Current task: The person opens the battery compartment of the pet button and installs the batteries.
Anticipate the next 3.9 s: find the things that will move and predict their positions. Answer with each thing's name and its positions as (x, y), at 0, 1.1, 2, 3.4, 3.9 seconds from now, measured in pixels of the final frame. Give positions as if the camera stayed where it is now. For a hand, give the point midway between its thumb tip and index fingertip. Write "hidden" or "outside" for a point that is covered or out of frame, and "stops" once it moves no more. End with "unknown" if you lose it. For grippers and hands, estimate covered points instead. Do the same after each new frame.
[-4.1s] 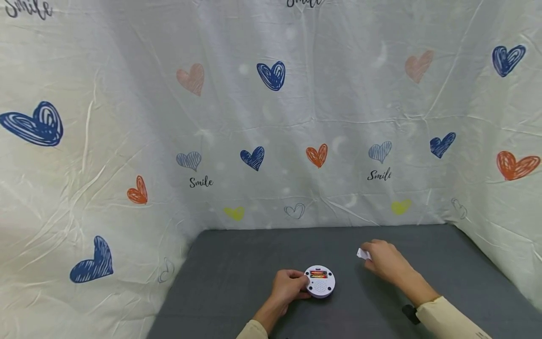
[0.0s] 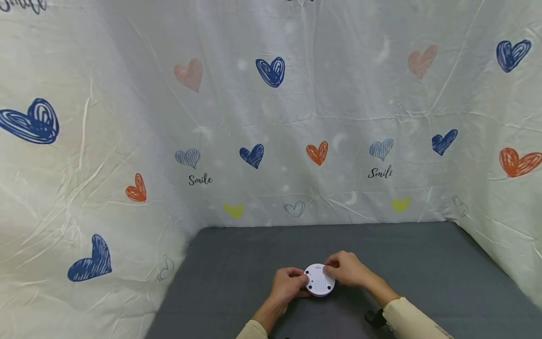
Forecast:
round pink and white pet button: (319, 280) (319, 280) (316, 267) (318, 267) (320, 274)
left hand: (291, 273) (291, 272) (288, 254) (292, 260) (294, 269)
right hand: (307, 266) (313, 278) (310, 261) (308, 263) (308, 269)

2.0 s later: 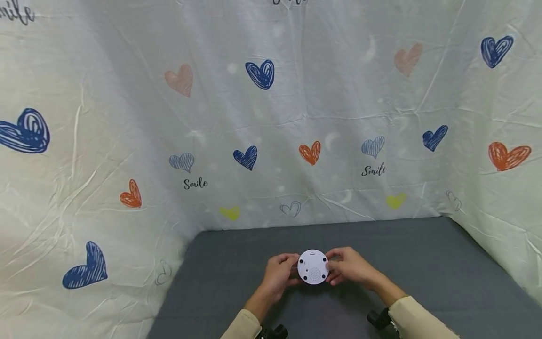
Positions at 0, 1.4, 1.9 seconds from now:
left hand: (284, 254) (288, 260) (290, 269)

